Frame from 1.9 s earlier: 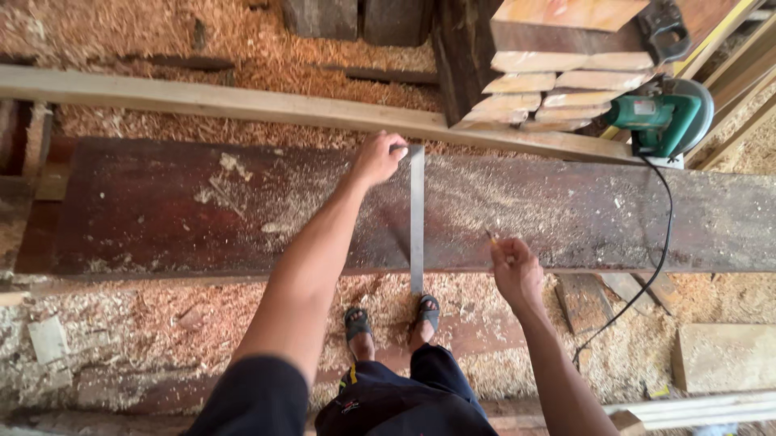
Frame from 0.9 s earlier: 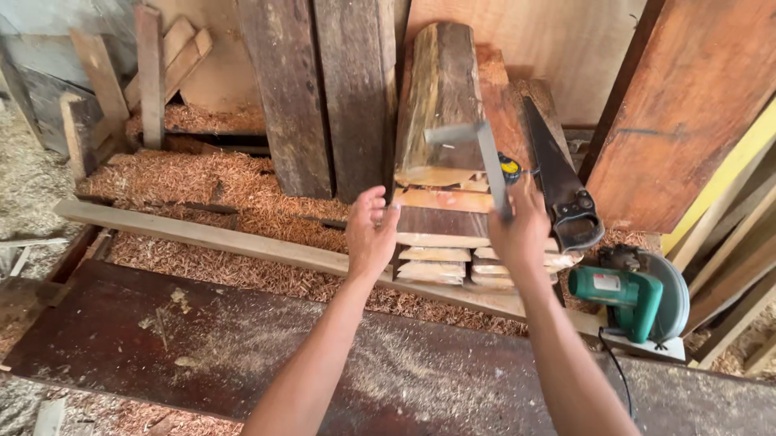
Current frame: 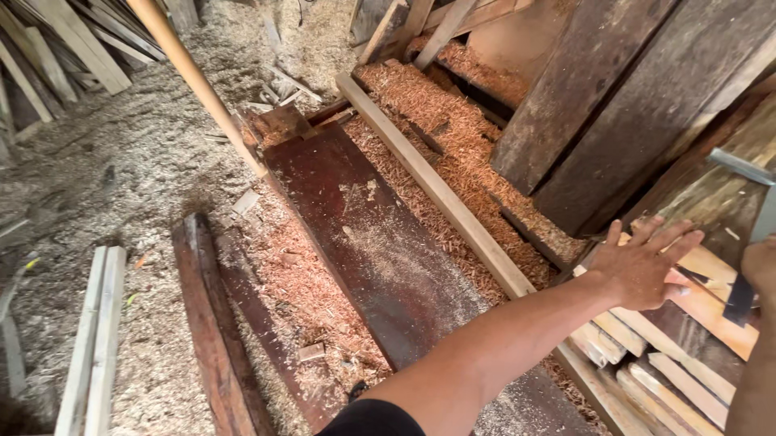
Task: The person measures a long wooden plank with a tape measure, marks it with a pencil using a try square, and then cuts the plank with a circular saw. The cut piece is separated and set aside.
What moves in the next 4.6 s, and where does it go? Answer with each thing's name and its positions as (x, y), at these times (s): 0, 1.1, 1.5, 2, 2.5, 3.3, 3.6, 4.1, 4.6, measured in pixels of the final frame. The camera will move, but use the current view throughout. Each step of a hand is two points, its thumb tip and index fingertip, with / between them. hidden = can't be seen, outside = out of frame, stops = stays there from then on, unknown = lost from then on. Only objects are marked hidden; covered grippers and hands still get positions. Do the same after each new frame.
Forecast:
metal try square: hidden (747, 237) (747, 237) (747, 223) outside outside outside outside outside
short half-round timber slab: (718, 200) (718, 200) (718, 200) (718, 200) (718, 200) (718, 200) (718, 200) (752, 182) (723, 198)
left hand: (690, 289)/(701, 232) (669, 283)/(676, 232) (662, 283)/(677, 232) (665, 283)/(679, 232) (664, 282)/(679, 231) (661, 278)/(674, 231) (666, 276)/(678, 231) (666, 219)/(629, 203) (634, 237)/(600, 224)

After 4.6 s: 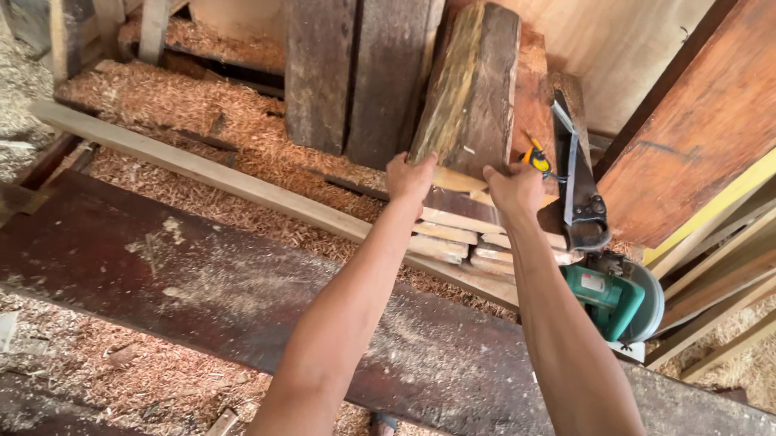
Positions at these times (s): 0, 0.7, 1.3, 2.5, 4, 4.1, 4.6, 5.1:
short half-round timber slab: (470, 97) (411, 214) (343, 284) (172, 308) (25, 232) (36, 238) (62, 238) (38, 229)
left hand: (433, 155)/(406, 155) (393, 249)/(383, 246) (337, 318)/(314, 313) (147, 326)/(135, 335) outside outside (0, 234)/(14, 218) outside
right hand: (487, 172)/(508, 174) (437, 269)/(432, 263) (366, 360)/(391, 333) (183, 333)/(215, 343) outside/(22, 322) outside/(31, 323) (5, 299)/(57, 320) (55, 262)/(68, 264)

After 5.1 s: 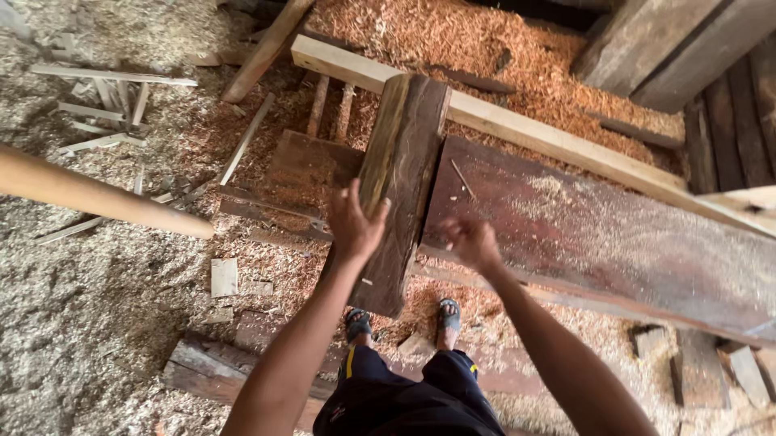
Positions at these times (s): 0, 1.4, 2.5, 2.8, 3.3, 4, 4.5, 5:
short half-round timber slab: (395, 191) (385, 198) (385, 198) (384, 197) (406, 209) (484, 283) (483, 294) (474, 294)
long dark reddish plank: (721, 266) (721, 266) (542, 220) (542, 218) (576, 212) (553, 213) (623, 230) (768, 277)
left hand: (389, 198)/(355, 180) (417, 228)/(413, 256) (421, 220)/(423, 239) (364, 223)/(323, 217) (414, 257)/(363, 233) (493, 279)/(435, 259) (480, 277)/(423, 272) (429, 220)/(387, 217)
right hand: (444, 225)/(440, 225) (433, 149)/(431, 140) (415, 224)/(418, 217) (418, 224)/(419, 214) (422, 208)/(423, 199) (414, 211)/(411, 207) (401, 203)/(410, 200) (465, 237)/(466, 208)

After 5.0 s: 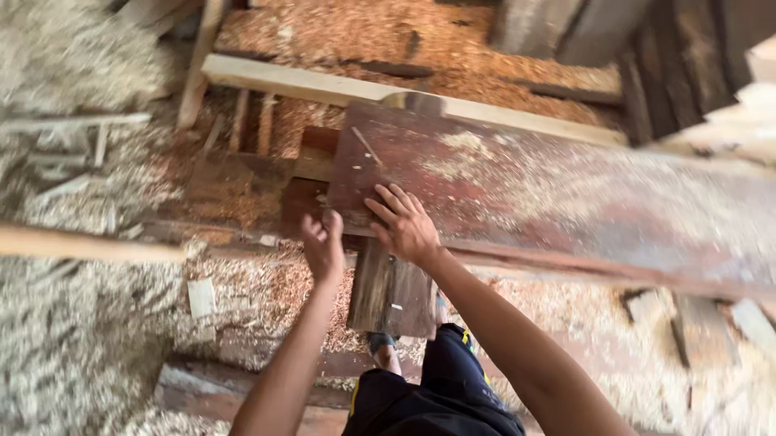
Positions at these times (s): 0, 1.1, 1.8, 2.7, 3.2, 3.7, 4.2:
short half-round timber slab: (394, 285) (394, 285) (422, 294) (559, 309) (571, 309) stops
long dark reddish plank: (667, 224) (682, 223) (697, 220) (711, 221) (663, 219) (704, 219) (691, 214)
left hand: (335, 216)/(306, 218) (354, 171)/(331, 173) (356, 157)/(331, 162) (354, 158)/(323, 162) (373, 109)/(336, 77) (466, 153)/(437, 124) (466, 154)/(441, 146)
right hand: (373, 227)/(369, 199) (464, 260)/(464, 271) (441, 273)/(448, 291) (592, 279)/(601, 287) (548, 247)/(513, 246) (535, 241)/(506, 245) (545, 245)/(531, 245)

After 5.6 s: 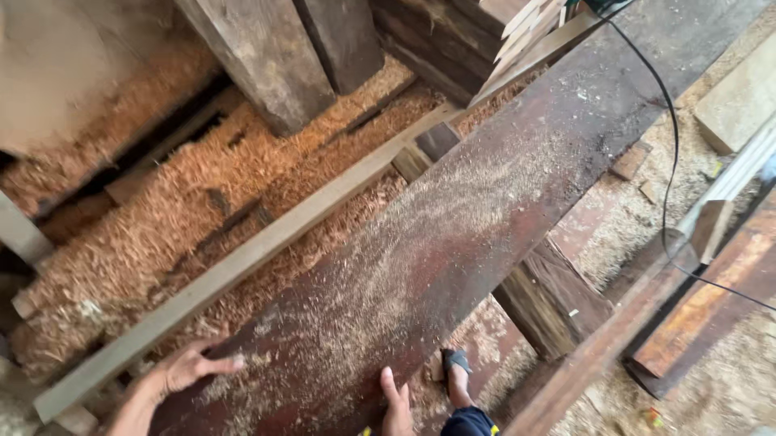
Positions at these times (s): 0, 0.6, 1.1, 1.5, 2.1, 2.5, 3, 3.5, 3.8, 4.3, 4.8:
short half-round timber slab: (548, 297) (548, 297) (548, 297) (548, 297) (548, 297) (548, 297) (537, 288) (553, 275) (544, 274) (552, 278) (552, 278)
long dark reddish plank: (515, 182) (502, 200) (519, 192) (515, 193) (494, 209) (494, 209) (481, 190) (471, 188) (458, 191) (477, 191) (477, 191)
left hand: (240, 363)/(230, 334) (357, 271)/(331, 221) (381, 266)/(344, 212) (408, 278)/(366, 241) (413, 276)/(372, 245) (414, 275)/(370, 248) (424, 324)/(414, 337) (397, 306)/(390, 317) (411, 308)/(407, 316) (524, 256)/(495, 245) (548, 192)/(519, 169)
right hand: (388, 366)/(387, 359) (447, 296)/(450, 299) (450, 282)/(448, 281) (450, 291)/(441, 300) (489, 315)/(481, 317) (537, 321)/(518, 347) (556, 301)/(535, 305) (572, 290)/(552, 288) (574, 285)/(561, 301) (596, 269)/(580, 282) (608, 178)/(580, 202)

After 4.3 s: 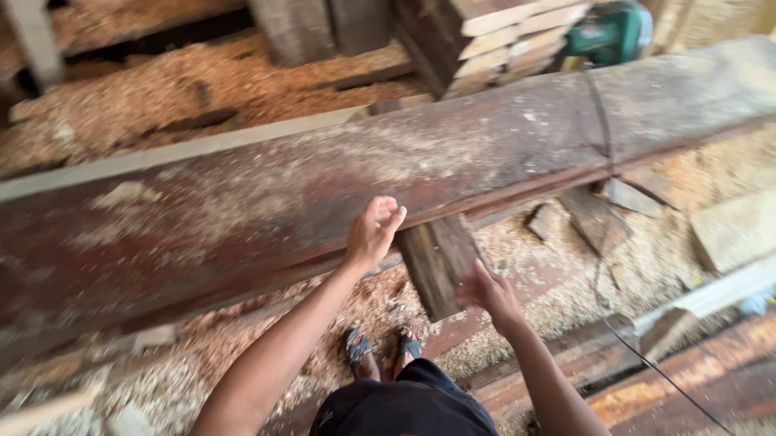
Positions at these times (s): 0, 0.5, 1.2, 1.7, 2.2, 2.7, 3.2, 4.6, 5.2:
green corded circular saw: (610, 34) (610, 34) (610, 34) (610, 34) (610, 34) (611, 29) (594, 43) (621, 108) (552, 136)
left hand: (404, 207)/(394, 201) (460, 176)/(444, 151) (503, 159)/(482, 133) (532, 150)/(514, 119) (546, 136)/(527, 113) (580, 98)/(554, 75) (582, 110)/(549, 84) (502, 161)/(471, 126) (470, 183)/(445, 153)
right hand: (479, 263)/(470, 279) (512, 181)/(483, 195) (570, 145)/(547, 156) (568, 140)/(557, 152) (588, 102)/(583, 104) (616, 36)/(620, 35) (592, 42)/(592, 43) (626, 102)/(625, 94) (540, 139)/(542, 133)

